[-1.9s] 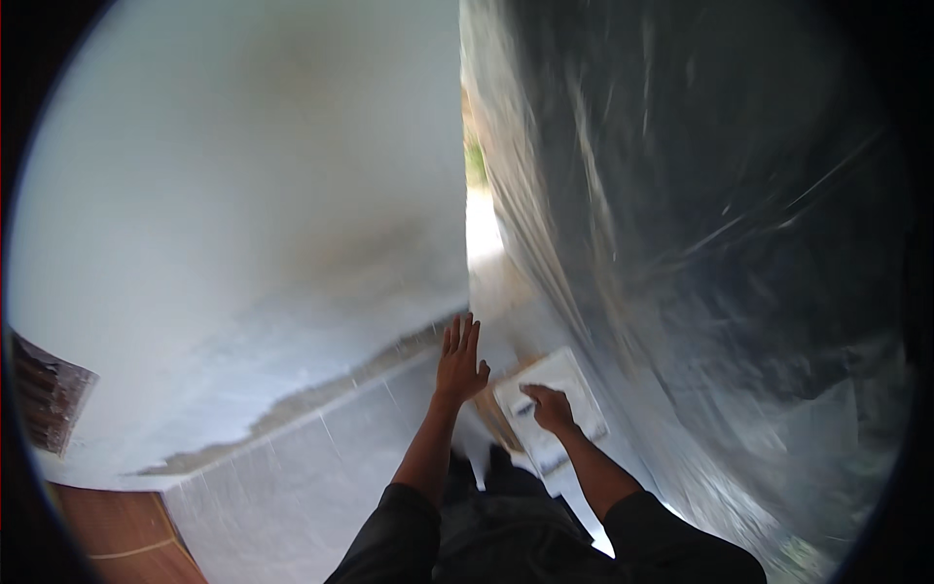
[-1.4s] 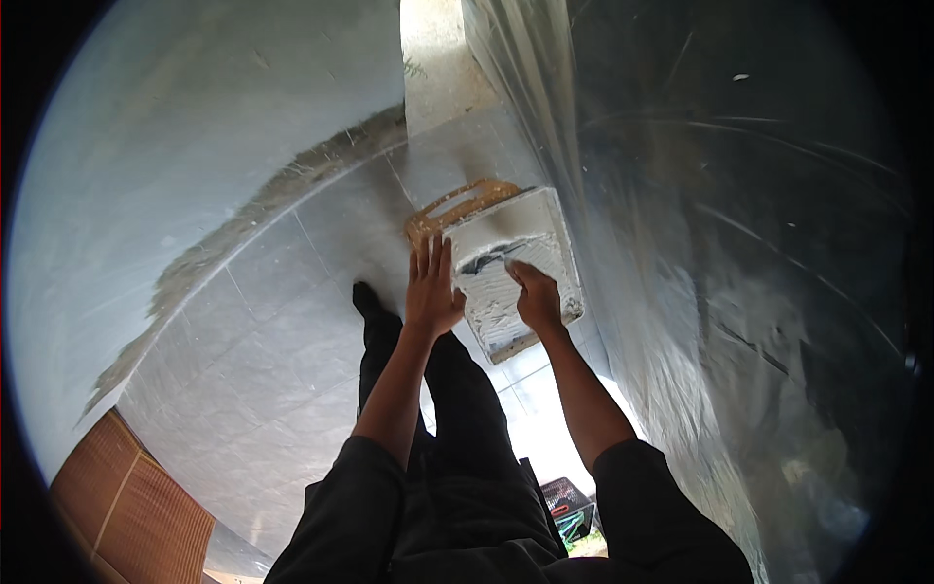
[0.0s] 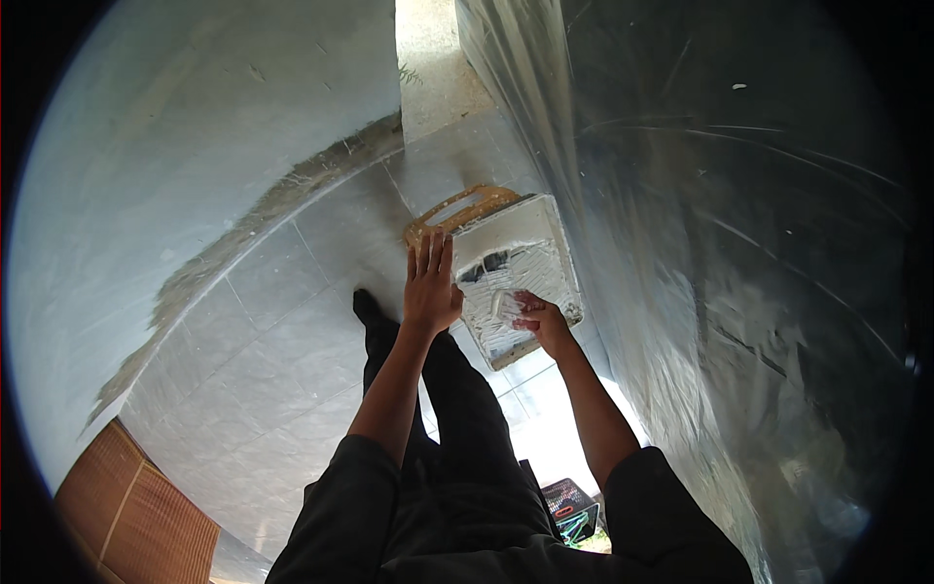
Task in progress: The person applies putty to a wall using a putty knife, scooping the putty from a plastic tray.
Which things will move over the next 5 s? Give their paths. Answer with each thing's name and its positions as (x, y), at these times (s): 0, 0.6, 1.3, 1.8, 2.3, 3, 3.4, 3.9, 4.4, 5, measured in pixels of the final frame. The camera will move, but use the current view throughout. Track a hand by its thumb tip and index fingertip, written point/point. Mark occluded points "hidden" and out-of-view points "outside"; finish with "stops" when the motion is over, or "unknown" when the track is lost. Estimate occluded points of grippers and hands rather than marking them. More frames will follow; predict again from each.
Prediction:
small red putty knife: (512, 308) (541, 274) hidden hidden hidden hidden hidden hidden hidden hidden
left hand: (452, 288)/(446, 237) (411, 230)/(403, 159) unknown
right hand: (520, 316)/(512, 294) (559, 294)/(559, 255) unknown

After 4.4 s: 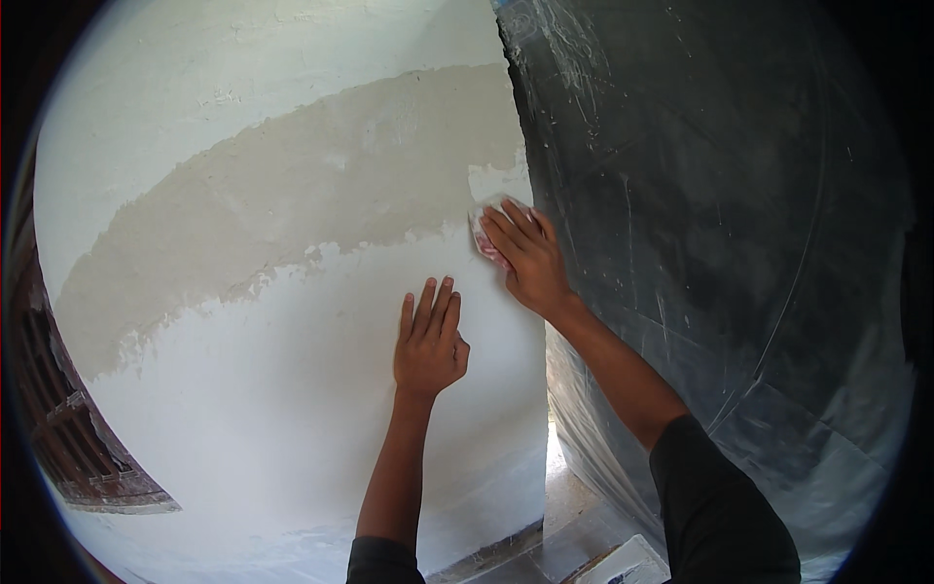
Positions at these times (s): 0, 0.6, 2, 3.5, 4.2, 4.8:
small red putty knife: (490, 234) (510, 236) (457, 114) (580, 505) (633, 583) (623, 581)
right hand: (509, 246)/(488, 217) (524, 244)/(505, 216) (481, 132)/(458, 95) (590, 516)/(573, 508) outside/(633, 582) outside

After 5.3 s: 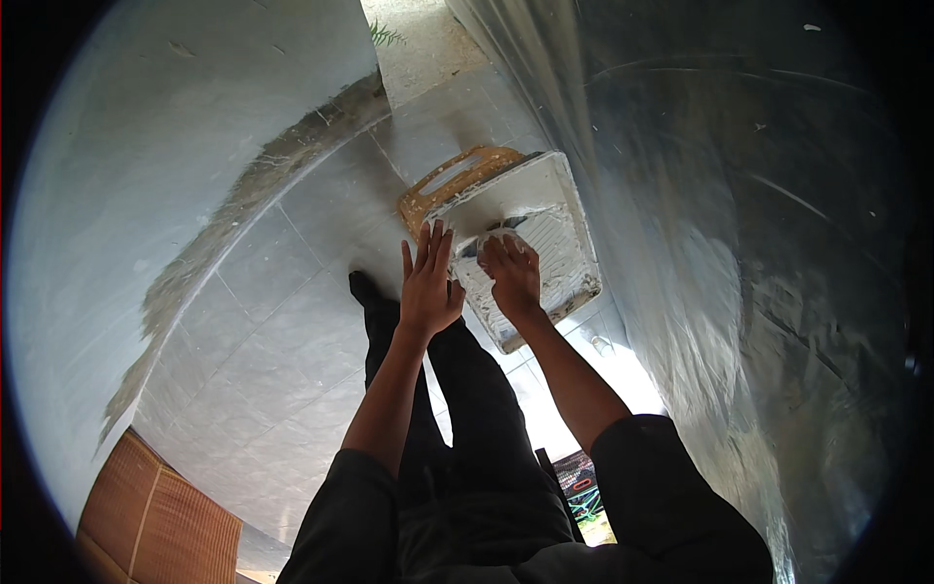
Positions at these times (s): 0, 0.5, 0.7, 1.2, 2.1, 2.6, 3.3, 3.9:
small red putty knife: (498, 245) (519, 251) (469, 286) (524, 223) hidden hidden hidden hidden
left hand: (452, 282)/(447, 231) (458, 282)/(453, 229) (447, 285)/(441, 231) (395, 216)/(382, 134) unknown
right hand: (497, 266)/(489, 249) (521, 271)/(516, 249) (492, 300)/(484, 281) (549, 238)/(539, 196) unknown

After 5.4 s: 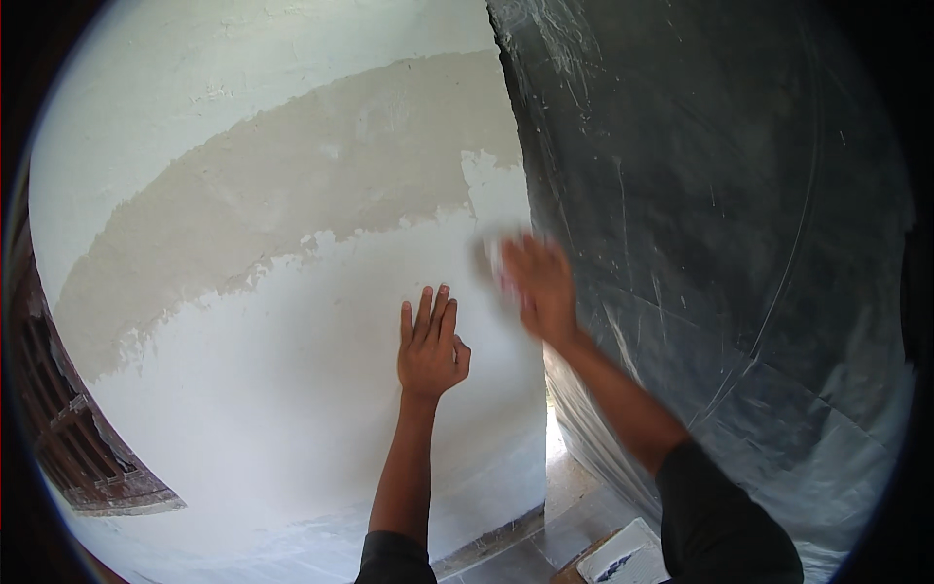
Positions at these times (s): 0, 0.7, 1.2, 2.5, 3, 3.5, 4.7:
small red putty knife: (504, 264) (597, 568) (628, 579) outside outside (625, 553) (474, 223)
left hand: (451, 339)/(449, 303) (540, 535)/(530, 506) outside/(585, 572) outside/(580, 571) unknown
right hand: (511, 276)/(502, 252) (602, 572)/(587, 569) (637, 582)/(627, 577) outside outside (635, 556)/(629, 541) (493, 238)/(471, 204)

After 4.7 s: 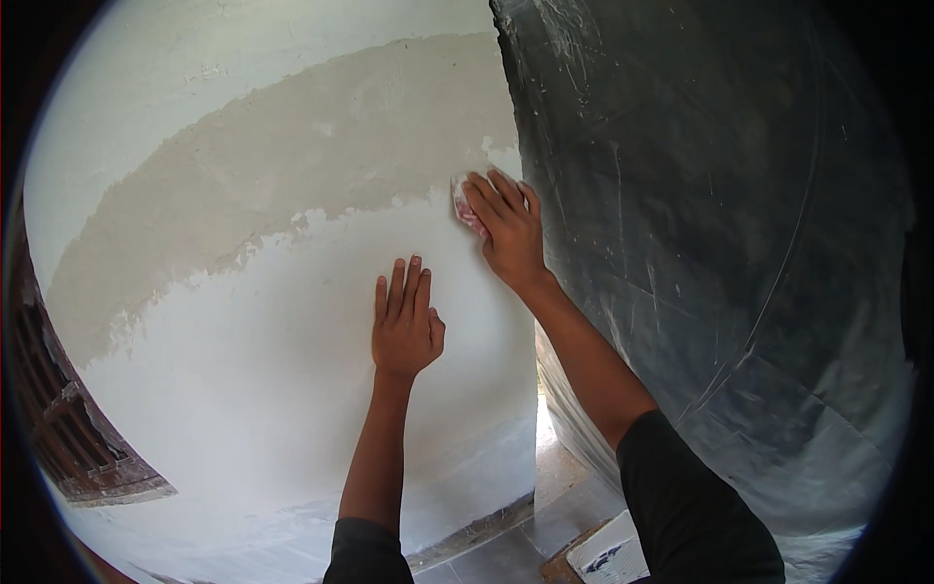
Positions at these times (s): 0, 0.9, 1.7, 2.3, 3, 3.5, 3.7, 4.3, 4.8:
small red putty knife: (470, 204) (464, 213) (491, 209) (470, 231) (506, 157) (477, 143) (497, 356) (621, 578) (602, 567)
left hand: (427, 310)/(423, 273) (428, 313)/(424, 275) (425, 317)/(422, 278) (418, 322)/(422, 284) (424, 321)/(431, 286) (419, 322)/(426, 286) (412, 330)/(419, 292) (575, 577)/(568, 551) (583, 580)/(574, 557)
right hand: (489, 221)/(468, 185) (484, 228)/(464, 191) (503, 223)/(493, 186) (483, 253)/(473, 218) (519, 177)/(509, 136) (485, 154)/(477, 120) (500, 369)/(492, 348) outside/(617, 579) (607, 574)/(599, 564)

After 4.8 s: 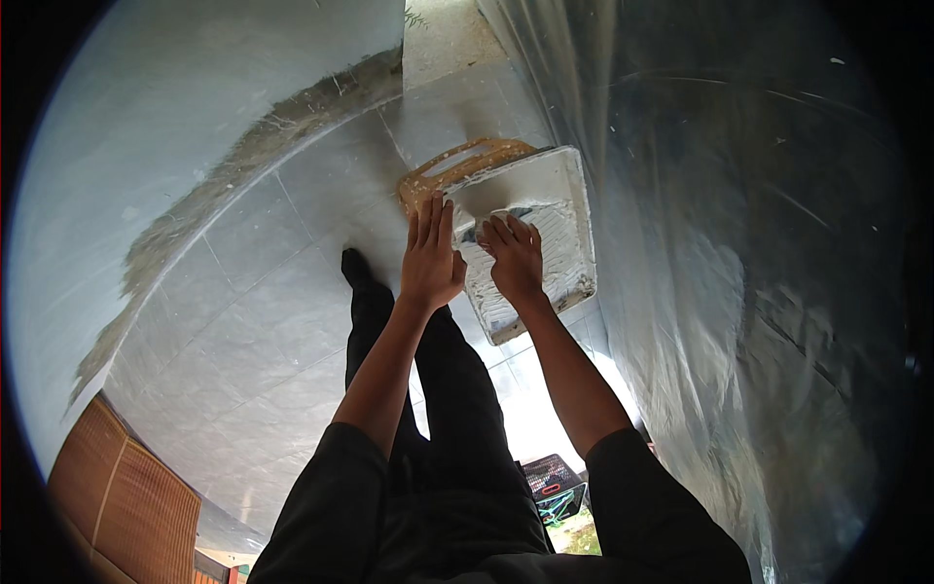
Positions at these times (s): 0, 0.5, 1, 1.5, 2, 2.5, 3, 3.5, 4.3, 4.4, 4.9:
small red putty knife: (489, 231) (497, 270) (505, 271) (536, 222) hidden hidden hidden hidden hidden hidden hidden
left hand: (453, 253)/(445, 203) (453, 255)/(441, 202) (458, 253)/(445, 200) (415, 212)/(399, 141) unknown
right hand: (494, 248)/(487, 224) (504, 284)/(495, 266) (510, 289)/(503, 266) (546, 236)/(541, 197) unknown

